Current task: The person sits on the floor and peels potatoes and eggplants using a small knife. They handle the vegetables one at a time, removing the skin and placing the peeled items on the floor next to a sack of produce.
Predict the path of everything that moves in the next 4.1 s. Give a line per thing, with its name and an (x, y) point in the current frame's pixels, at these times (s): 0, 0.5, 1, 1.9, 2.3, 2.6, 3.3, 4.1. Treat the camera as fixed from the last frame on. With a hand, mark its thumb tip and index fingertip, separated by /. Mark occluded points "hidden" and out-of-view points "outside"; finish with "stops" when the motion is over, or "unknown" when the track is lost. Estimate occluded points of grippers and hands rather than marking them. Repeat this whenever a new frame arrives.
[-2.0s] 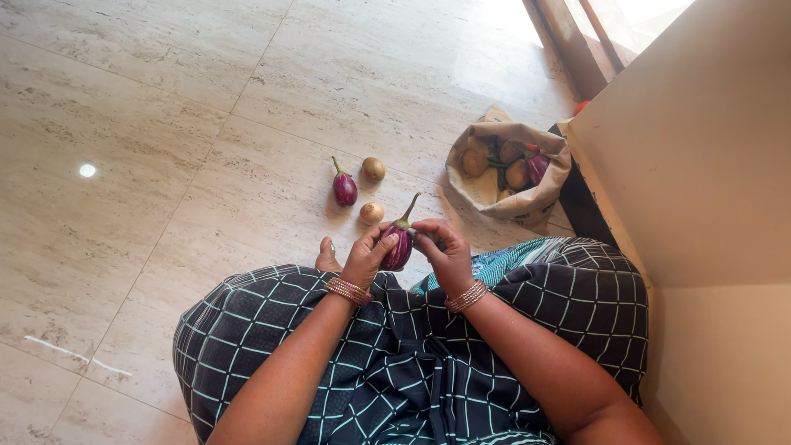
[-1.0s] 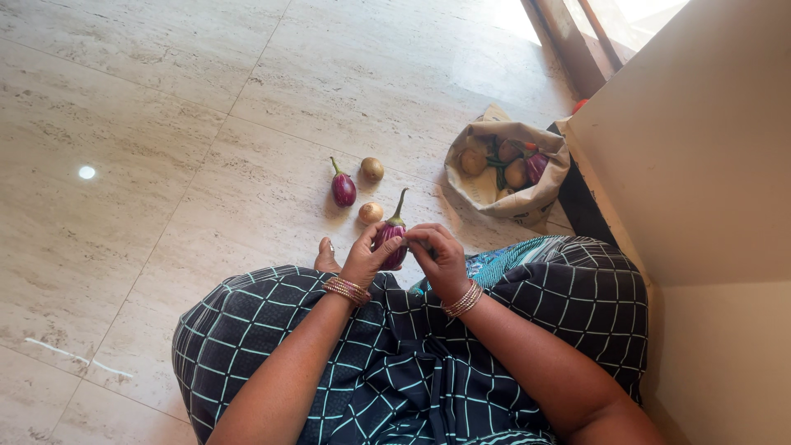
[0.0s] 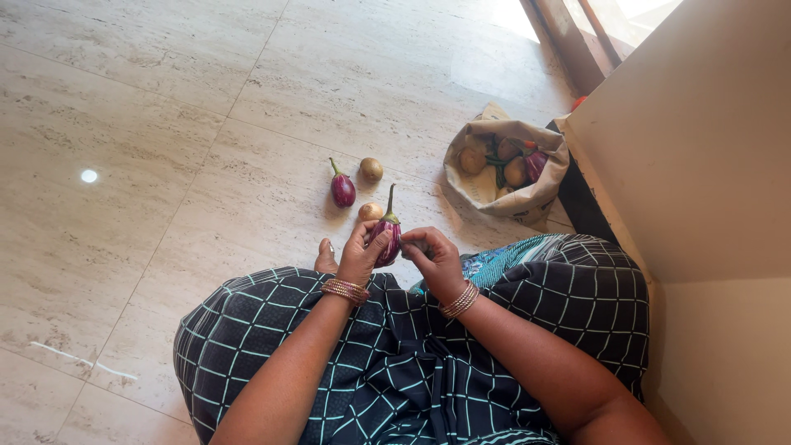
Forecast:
purple striped eggplant with a long stem: (386, 241) (383, 241) (389, 244) (370, 234) (380, 239) (372, 234) (386, 245) (396, 251)
small grey cloth: (413, 247) (412, 241) (415, 240) (393, 243) (401, 234) (405, 235) (410, 230) (426, 218)
left hand: (387, 233)/(385, 222) (386, 235)/(385, 224) (388, 235)/(387, 226) (375, 228)/(373, 221) (380, 232)/(383, 224) (372, 230)/(373, 222) (383, 233)/(385, 225) (399, 247)/(398, 237)
right hand: (406, 247)/(405, 239) (404, 249)/(402, 233) (409, 244)/(406, 231) (404, 255)/(388, 243) (406, 249)/(393, 235) (409, 247)/(397, 238) (414, 243)/(410, 219) (425, 233)/(419, 213)

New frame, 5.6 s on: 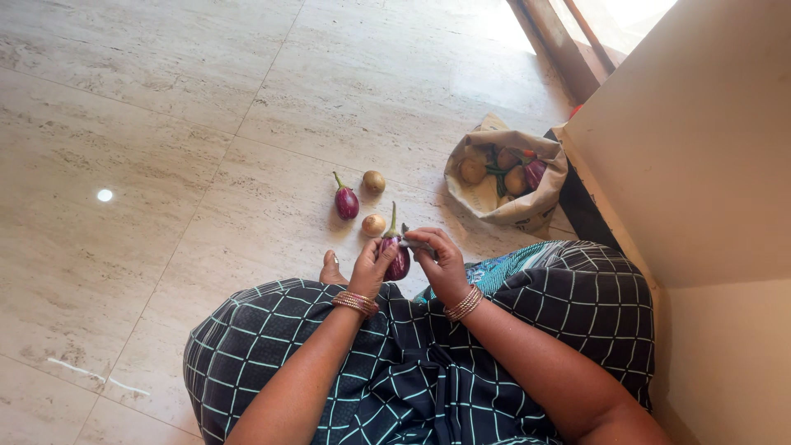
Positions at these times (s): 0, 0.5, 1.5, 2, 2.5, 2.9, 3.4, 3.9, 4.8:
purple striped eggplant with a long stem: (394, 257) (372, 249) (378, 250) (393, 256) (407, 261) (384, 242) (380, 250) (392, 246) (384, 244)
small grey cloth: (415, 242) (397, 266) (405, 255) (414, 253) (420, 243) (412, 245) (409, 253) (412, 241) (399, 244)
left hand: (392, 244)/(394, 240) (369, 238)/(367, 235) (368, 244)/(369, 243) (395, 245)/(384, 246) (405, 248)/(401, 244) (380, 236)/(376, 236) (375, 237)/(371, 238) (391, 231)/(387, 230) (375, 230)/(372, 226)
right hand: (415, 253)/(405, 238) (403, 271)/(392, 262) (413, 259)/(403, 252) (414, 257)/(406, 250) (419, 245)/(413, 237) (414, 247)/(406, 239) (409, 254)/(400, 247) (412, 245)/(405, 237) (408, 252)/(398, 246)

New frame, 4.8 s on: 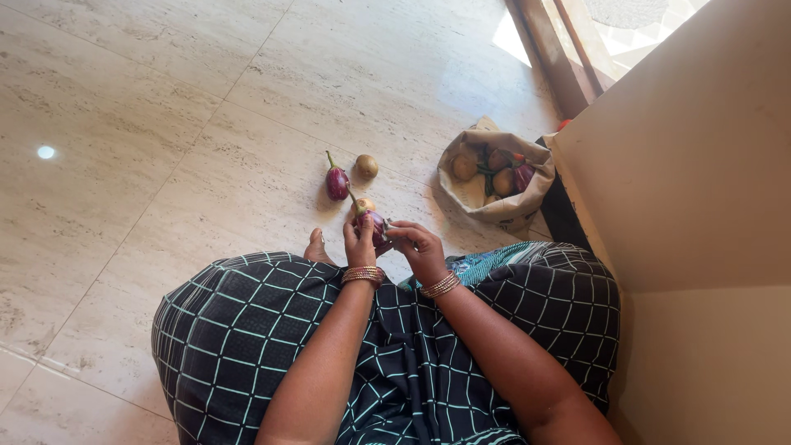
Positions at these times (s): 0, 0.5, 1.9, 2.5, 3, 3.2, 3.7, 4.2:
purple striped eggplant with a long stem: (373, 232) (374, 231) (360, 229) (369, 235) (398, 242) (378, 235) (397, 242) (382, 235)
small grey cloth: (391, 232) (390, 238) (376, 246) (381, 237) (414, 230) (397, 232) (410, 229) (396, 234)
left hand: (367, 217)/(363, 213) (373, 217)/(365, 213) (348, 215)/(354, 216) (357, 219)/(363, 217) (391, 225)/(394, 225) (372, 219)/(375, 219) (392, 226)/(392, 226) (377, 221)/(380, 221)
right hand: (398, 241)/(390, 233) (400, 248)/(391, 239) (390, 250)/(377, 241) (392, 246)/(384, 234) (412, 228)/(406, 218) (398, 238)/(391, 228) (410, 229)/(402, 219) (401, 237)/(393, 227)

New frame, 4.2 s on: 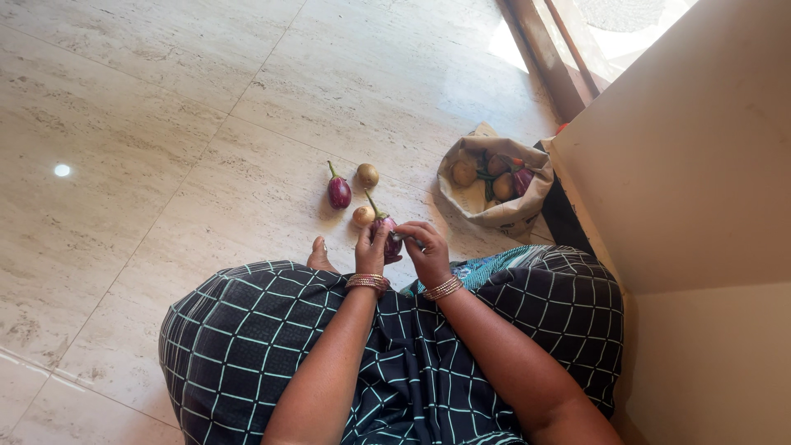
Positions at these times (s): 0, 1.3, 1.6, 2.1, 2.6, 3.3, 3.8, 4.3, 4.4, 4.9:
purple striped eggplant with a long stem: (387, 239) (383, 240) (396, 247) (397, 249) (382, 244) (386, 248) (372, 247) stops
left hand: (382, 225)/(385, 226) (382, 227)/(382, 228) (393, 230)/(396, 232) (393, 232)/(395, 234) (383, 229)/(379, 231) (385, 232)/(385, 234) (372, 228)/(368, 230) stops
right hand: (406, 240)/(398, 231) (402, 243)/(394, 233) (410, 235)/(404, 225) (410, 236)/(403, 225) (401, 245)/(393, 235) (399, 238)/(394, 228) (391, 246)/(386, 235) stops

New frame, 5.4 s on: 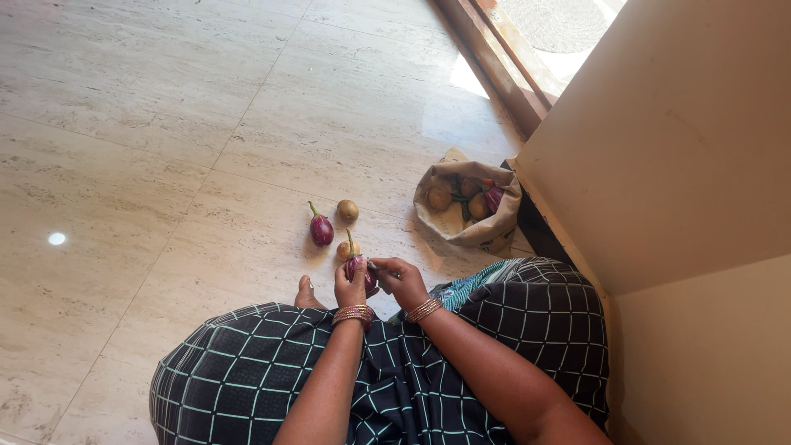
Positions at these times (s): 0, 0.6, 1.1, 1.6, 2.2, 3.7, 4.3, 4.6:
purple striped eggplant with a long stem: (361, 276) (360, 273) (359, 274) (366, 274) (365, 276) (364, 277) (363, 277) (387, 286)
small grey cloth: (377, 271) (377, 270) (377, 275) (385, 274) (380, 269) (377, 270) (375, 268) (391, 260)
left hand: (363, 258)/(357, 260) (358, 259)/(354, 263) (361, 260)/(356, 263) (359, 257)/(361, 263) (360, 259)/(360, 265) (359, 259)/(358, 263) (358, 259)/(357, 259) (385, 268)/(383, 260)
right hand: (379, 274)/(373, 264) (378, 274)/(372, 264) (379, 272)/(372, 262) (380, 270)/(375, 262) (380, 272)/(373, 263) (378, 273)/(370, 264) (377, 272)/(369, 264) (391, 260)/(384, 252)

